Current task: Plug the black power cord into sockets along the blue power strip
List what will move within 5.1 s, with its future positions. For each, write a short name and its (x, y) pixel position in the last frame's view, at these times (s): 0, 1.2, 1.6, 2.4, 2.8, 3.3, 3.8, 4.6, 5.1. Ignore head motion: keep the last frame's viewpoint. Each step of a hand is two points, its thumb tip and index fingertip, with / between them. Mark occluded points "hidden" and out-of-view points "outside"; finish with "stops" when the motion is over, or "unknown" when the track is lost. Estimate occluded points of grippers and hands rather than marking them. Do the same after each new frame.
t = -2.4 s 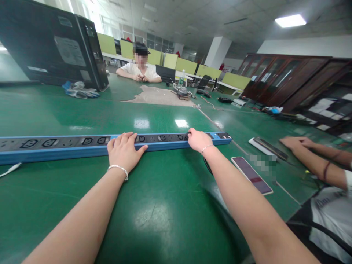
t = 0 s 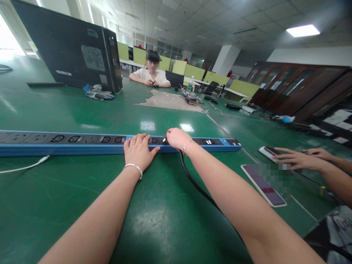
black power cord with plug: (194, 183) (183, 181) (185, 183) (182, 183) (182, 183) (182, 182) (183, 183) (182, 182) (186, 178)
left hand: (157, 147)/(150, 136) (156, 146)/(150, 136) (157, 147)/(150, 136) (157, 147)/(151, 136) (162, 148)/(161, 133) (170, 145)/(168, 138) (171, 143)/(167, 139) (170, 143)/(169, 137) (164, 137)/(166, 128)
right hand: (167, 136)/(166, 140) (164, 141)/(163, 141) (162, 142)/(163, 142) (178, 137)/(175, 139) (182, 142)/(178, 137) stops

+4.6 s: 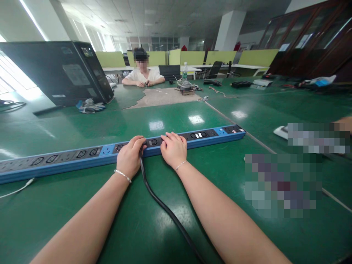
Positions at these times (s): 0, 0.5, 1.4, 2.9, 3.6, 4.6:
black power cord with plug: (151, 192) (144, 191) (85, 202) (94, 210) (50, 211) (46, 216)
left hand: (145, 146)/(146, 140) (132, 142)/(132, 131) (104, 147)/(105, 140) (106, 154)/(107, 145) (60, 151)/(50, 142) (59, 155)/(58, 147)

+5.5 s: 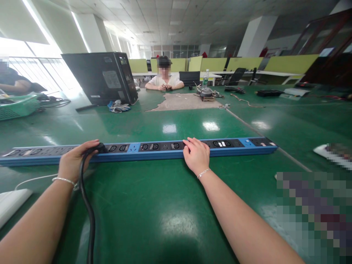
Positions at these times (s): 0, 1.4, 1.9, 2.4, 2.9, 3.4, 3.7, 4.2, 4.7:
black power cord with plug: (85, 198) (89, 206) (89, 206) (93, 204) (107, 204) (118, 203) (118, 204) (120, 206) (120, 207)
left hand: (99, 150)/(99, 144) (97, 152)/(94, 142) (98, 152)/(95, 143) (92, 146)/(89, 142) (119, 144)/(120, 140) (132, 143)/(130, 141) (134, 145)/(131, 144) stops

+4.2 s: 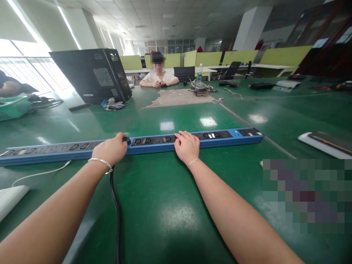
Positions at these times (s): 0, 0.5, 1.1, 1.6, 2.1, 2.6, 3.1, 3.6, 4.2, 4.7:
black power cord with plug: (114, 197) (115, 198) (115, 198) (117, 198) (109, 197) (115, 198) (116, 185) (141, 190) (146, 190) (149, 191)
left hand: (126, 141)/(124, 139) (126, 141)/(124, 139) (126, 142)/(125, 140) (126, 142)/(125, 140) (127, 141)/(126, 138) (125, 142)/(124, 139) (111, 125)/(108, 119) (151, 135)/(151, 133) (157, 134)/(154, 134) (160, 136)/(157, 138)

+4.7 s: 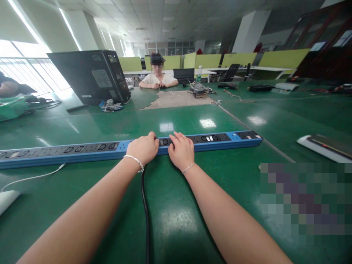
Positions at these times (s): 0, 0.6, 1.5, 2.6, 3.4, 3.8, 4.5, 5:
black power cord with plug: (144, 197) (143, 186) (145, 188) (151, 194) (152, 197) (152, 199) (158, 198) (182, 198)
left hand: (157, 139)/(154, 141) (146, 147)/(146, 139) (142, 144)/(145, 139) (139, 143)/(143, 139) stops
right hand: (170, 145)/(167, 137) (149, 155)/(144, 145) (150, 146)/(150, 138) (151, 150)/(155, 137) unknown

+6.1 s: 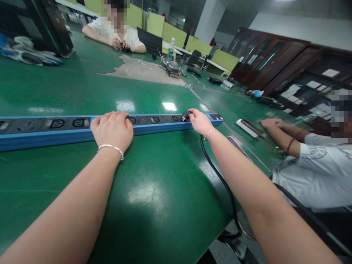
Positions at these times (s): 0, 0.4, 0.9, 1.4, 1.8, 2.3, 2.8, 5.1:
black power cord with plug: (212, 164) (208, 164) (209, 164) (210, 164) (206, 163) (206, 159) (210, 159) (217, 158)
right hand: (191, 114)/(188, 111) (187, 117)/(186, 112) (186, 117)/(184, 113) (186, 117)/(184, 112) (186, 119)/(186, 111) (189, 120)/(184, 116) (187, 119)/(183, 114) (207, 116)/(207, 117)

